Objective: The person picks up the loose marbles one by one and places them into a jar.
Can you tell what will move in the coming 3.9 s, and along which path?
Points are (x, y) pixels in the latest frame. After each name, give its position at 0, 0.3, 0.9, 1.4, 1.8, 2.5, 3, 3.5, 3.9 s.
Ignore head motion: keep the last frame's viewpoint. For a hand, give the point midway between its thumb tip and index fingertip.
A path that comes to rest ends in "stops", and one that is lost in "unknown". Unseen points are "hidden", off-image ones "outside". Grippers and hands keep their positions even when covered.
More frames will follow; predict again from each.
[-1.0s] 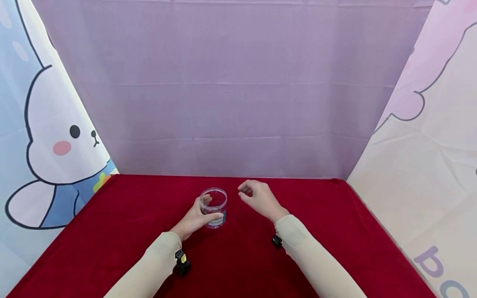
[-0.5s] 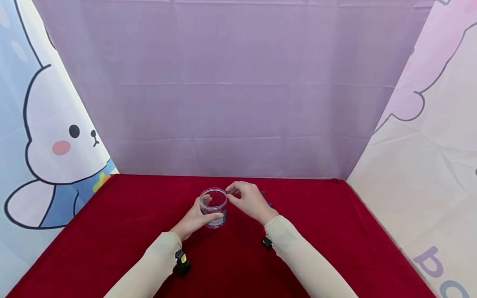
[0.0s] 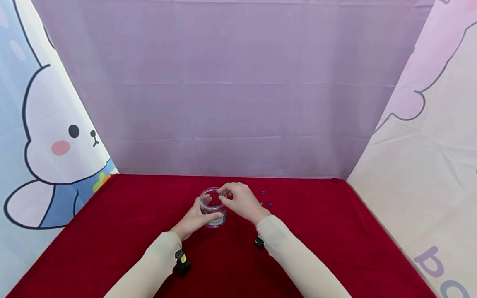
right hand: (217, 196) (216, 196) (217, 196) (228, 195) (237, 197) (255, 196) (266, 198) (268, 202) (268, 205)

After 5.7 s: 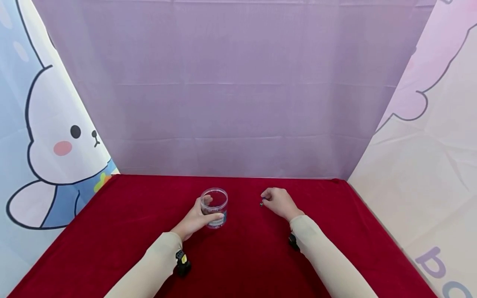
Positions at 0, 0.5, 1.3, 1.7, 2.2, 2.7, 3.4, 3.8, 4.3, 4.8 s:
dark blue marble: (264, 199) (257, 196) (240, 197) (231, 196) (223, 197) hidden hidden hidden hidden hidden
right hand: (261, 200) (254, 199) (237, 199) (227, 198) (220, 199) (218, 199) (221, 199) (230, 197) (244, 193) (254, 199)

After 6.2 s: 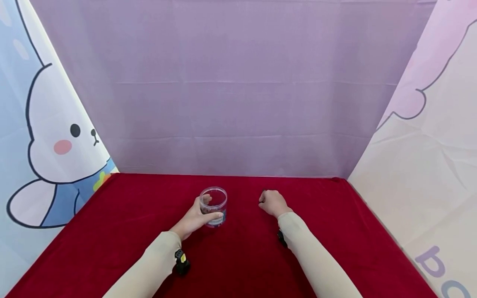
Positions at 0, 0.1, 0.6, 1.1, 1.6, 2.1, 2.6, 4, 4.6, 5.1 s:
clear green marble: (261, 203) (261, 203) (261, 203) (262, 201) (260, 201) (253, 197) (248, 193) (219, 195) hidden hidden
right hand: (258, 205) (258, 205) (259, 204) (259, 204) (258, 203) (252, 198) (245, 194) (217, 196) (218, 197) (227, 195)

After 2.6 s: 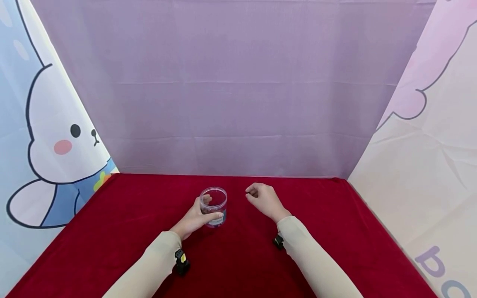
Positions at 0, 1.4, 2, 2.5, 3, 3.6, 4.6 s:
clear green marble: (247, 193) (219, 195) hidden hidden hidden hidden hidden
right hand: (244, 195) (216, 197) (218, 197) (226, 195) (242, 195) (260, 193) (261, 193)

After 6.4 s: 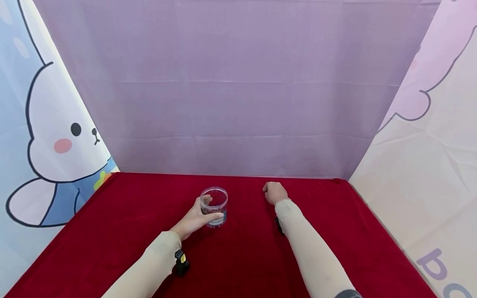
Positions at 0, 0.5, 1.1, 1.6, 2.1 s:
blue-gray glass marble: (265, 192) (260, 191) (256, 188) (251, 188) (239, 188)
right hand: (264, 193) (258, 192) (254, 189) (247, 190) (236, 190)

